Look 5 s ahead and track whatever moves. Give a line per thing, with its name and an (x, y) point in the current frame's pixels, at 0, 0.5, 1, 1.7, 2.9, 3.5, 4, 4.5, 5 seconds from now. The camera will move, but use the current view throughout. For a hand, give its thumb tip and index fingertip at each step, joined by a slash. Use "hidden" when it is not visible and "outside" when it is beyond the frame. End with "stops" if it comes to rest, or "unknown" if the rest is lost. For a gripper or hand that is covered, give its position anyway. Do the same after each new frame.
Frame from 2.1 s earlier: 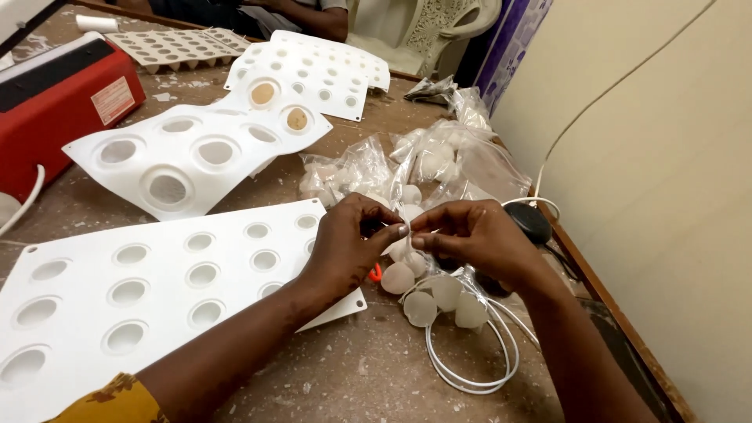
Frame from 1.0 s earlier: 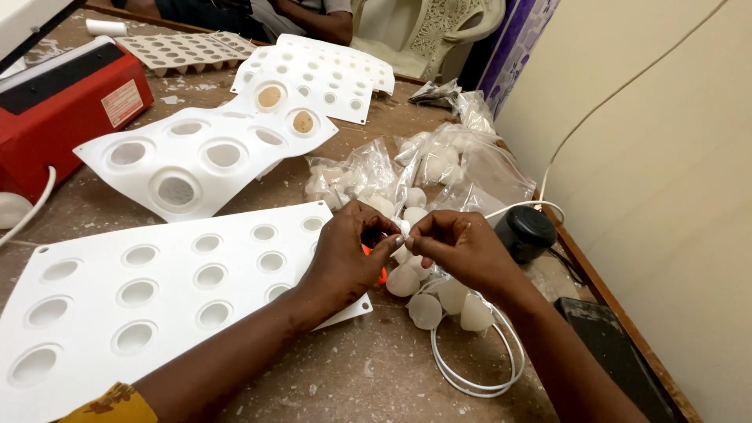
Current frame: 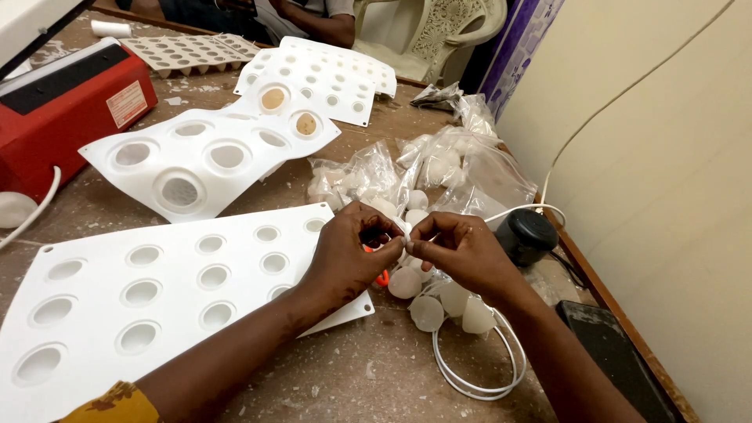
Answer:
thin metal needle: hidden (382, 238) (383, 236) (385, 238) hidden hidden hidden (358, 210) (352, 235)
short white wick thread: (407, 240) (411, 238) (405, 239) (407, 240) (453, 248) (400, 230) (407, 223) (400, 243) (409, 243)
left hand: (400, 242)/(392, 234) (400, 250)/(393, 246) (401, 242)/(392, 237) (400, 242)/(390, 234) (392, 241)/(382, 232) (401, 250)/(390, 244) (385, 232)/(390, 219) (368, 216)/(381, 211) (384, 244)/(396, 228)
right hand: (411, 247)/(411, 246) (424, 238)/(423, 236) (410, 247)/(412, 245) (411, 248)/(414, 247) (457, 263)/(465, 261) (408, 235)/(405, 227) (419, 227)/(416, 225) (414, 227)/(409, 225) (423, 224)/(416, 223)

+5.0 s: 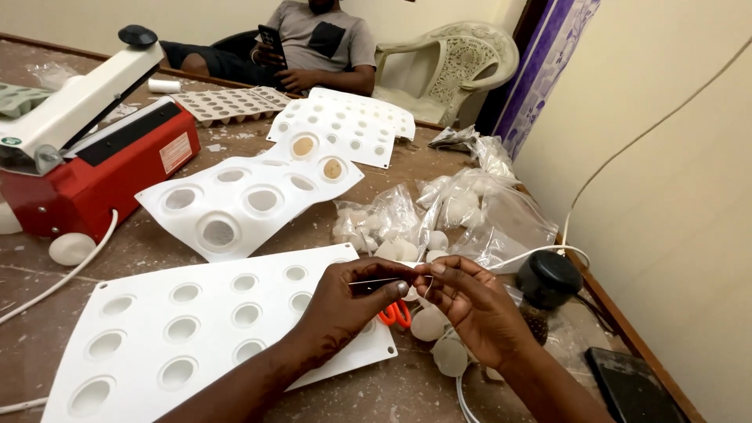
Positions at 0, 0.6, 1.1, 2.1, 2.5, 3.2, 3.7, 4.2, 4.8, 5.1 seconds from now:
thin metal needle: (374, 281) (399, 285) (395, 271) (398, 296) (402, 295) (407, 293) (409, 292) (396, 266) (405, 276) (402, 276)
short white wick thread: (428, 287) (428, 292) (411, 286) (408, 287) (408, 286) (412, 288) (413, 286) (405, 287) (405, 295) (411, 332)
left hand: (404, 289)/(415, 273) (394, 297)/(398, 287) (388, 287)/(392, 278) (398, 296)/(405, 288) (400, 301)/(405, 293) (402, 302)/(407, 292) (399, 302)/(407, 290) (389, 283)/(397, 273) (395, 295)/(398, 283) (391, 294)/(392, 281)
right hand: (440, 268)/(435, 267) (439, 273)/(431, 270) (418, 290)/(414, 285) (414, 293)/(418, 288) (410, 294)/(418, 289) (414, 296)/(419, 294) (419, 293)/(421, 290) (412, 297)/(410, 292) (410, 299)/(408, 300) (405, 299)/(401, 298)

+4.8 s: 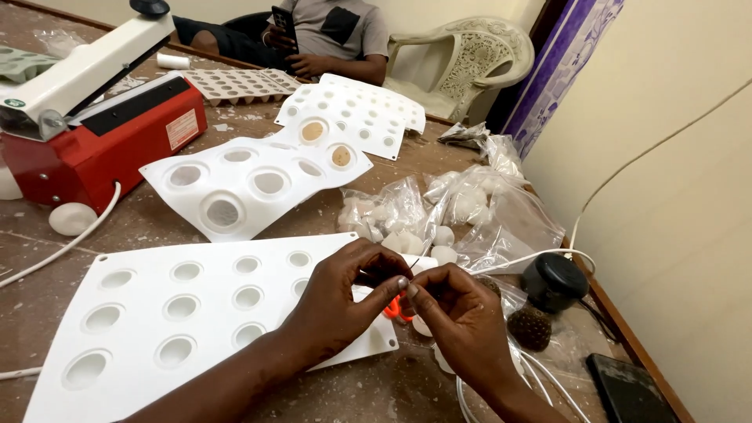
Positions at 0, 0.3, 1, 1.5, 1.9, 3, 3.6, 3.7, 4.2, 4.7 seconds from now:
short white wick thread: (410, 286) (414, 324) (419, 289) (413, 282) (412, 282) (410, 282) (411, 282) (411, 282) (411, 282) (406, 278)
left hand: (401, 285)/(405, 273) (398, 284)/(399, 271) (401, 285)/(403, 276) (407, 293)/(407, 290) (405, 294)/(405, 291) (405, 295)/(406, 287) (400, 294)/(403, 280) (400, 294)/(403, 278) (402, 287)/(404, 274) (403, 291)/(398, 277)
right hand: (415, 291)/(412, 291) (410, 290)/(405, 289) (424, 282)/(420, 284) (417, 291)/(420, 280) (416, 292)/(424, 281) (413, 293)/(420, 282) (412, 294)/(417, 277) (414, 295)/(417, 278) (416, 290)/(418, 276) (410, 291)/(412, 281)

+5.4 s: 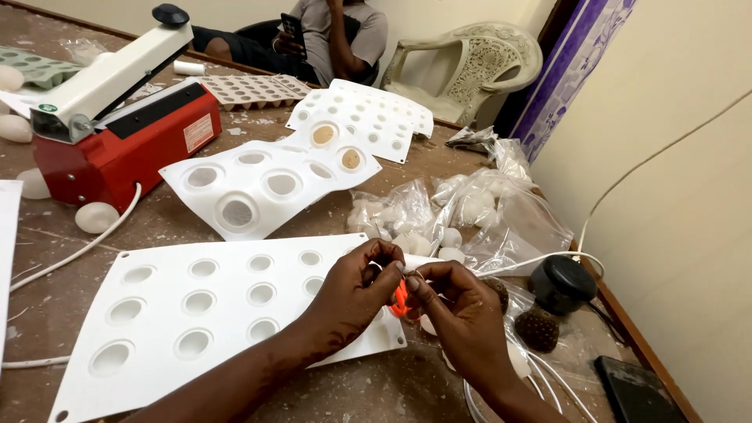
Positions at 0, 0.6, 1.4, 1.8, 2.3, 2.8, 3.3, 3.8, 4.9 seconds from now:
white silicone mold with small round cavities: (230, 300) (230, 300) (230, 300) (234, 309) (248, 305) (282, 263) (288, 280) (289, 277) (279, 290)
thin metal needle: (405, 270) (417, 272) (430, 249) (409, 262) (393, 295) (372, 299) (373, 295) (376, 293) (372, 320)
short white wick thread: (409, 271) (415, 276) (416, 304) (395, 326) (382, 363) (370, 359) (376, 358) (380, 358) (383, 365)
left hand: (402, 268)/(405, 272) (399, 263)/(398, 263) (331, 363)/(320, 302) (331, 371)/(330, 286) (342, 305)/(323, 271) (356, 254)/(358, 245) (354, 269)/(348, 225) (353, 274)/(339, 226) (386, 308)/(378, 269)
right hand: (416, 285)/(412, 279) (420, 286)/(426, 267) (423, 286)/(418, 282) (402, 302)/(395, 293) (392, 328)/(381, 330) (371, 318)/(363, 323) (375, 316)/(368, 323) (376, 320)/(365, 323) (378, 320)/(362, 308)

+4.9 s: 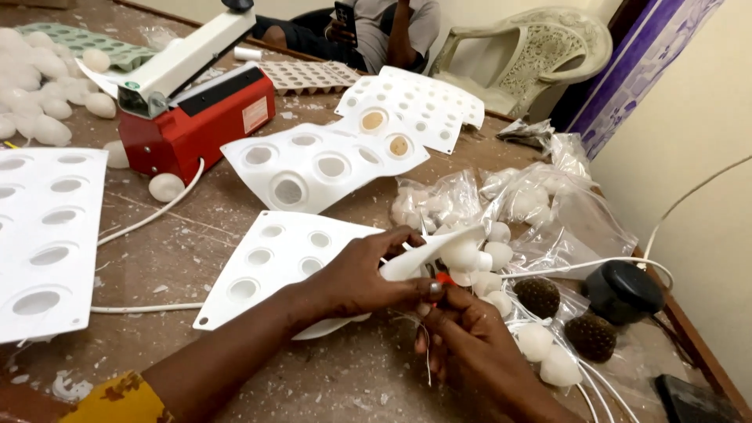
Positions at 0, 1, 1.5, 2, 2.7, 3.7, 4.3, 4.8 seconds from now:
white silicone mold with small round cavities: (335, 268) (349, 271) (347, 282) (343, 281) (352, 268) (352, 250) (352, 250) (357, 255)
thin metal needle: (418, 308) hidden hidden hidden (411, 283) stops
short white wick thread: (428, 352) (415, 301) (413, 308) (409, 313) (420, 317) (433, 340) stops
left hand: (436, 296)/(428, 257) (421, 251)/(427, 245) (415, 262)/(419, 258) (409, 263)/(413, 263) (418, 248)/(423, 249) (380, 199)/(384, 215) (379, 201)/(380, 222) (396, 207)/(396, 218)
right hand: (425, 308)/(408, 295) (562, 255)/(582, 174) unknown

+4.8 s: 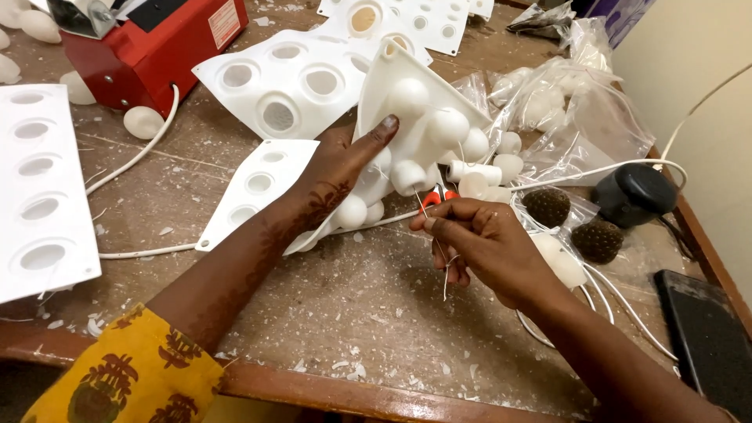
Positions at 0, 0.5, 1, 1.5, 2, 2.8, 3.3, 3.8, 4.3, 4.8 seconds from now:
white silicone mold with small round cavities: (353, 179) (354, 187) (350, 188) (356, 197) (359, 194) (355, 218) (351, 222) (361, 215) (357, 211) (357, 220)
thin metal needle: (421, 203) (422, 211) (422, 219) (430, 210) (431, 211) (403, 194) (384, 184) (388, 155) (371, 143) (361, 134)
short white wick thread: (447, 264) (450, 262) (463, 263) (460, 258) (456, 257) (429, 212) (413, 186) (420, 202) (426, 218) (390, 169)
left hand: (394, 116)/(396, 133) (405, 141)/(407, 144) (407, 146)/(408, 149) (410, 180)/(409, 165) (424, 191)/(412, 151) (406, 200)/(410, 172) (406, 203)/(407, 182) (408, 173)/(408, 177) (392, 154)/(389, 150) (380, 141)/(377, 143)
right hand: (432, 223)/(415, 227) (429, 223)/(413, 229) (437, 224)/(419, 231) (437, 219)/(426, 226) (439, 217)/(428, 225) (450, 249)/(446, 233) (447, 236)/(444, 211) (447, 219)/(438, 208) (434, 226)/(421, 211) (458, 222)/(452, 216)

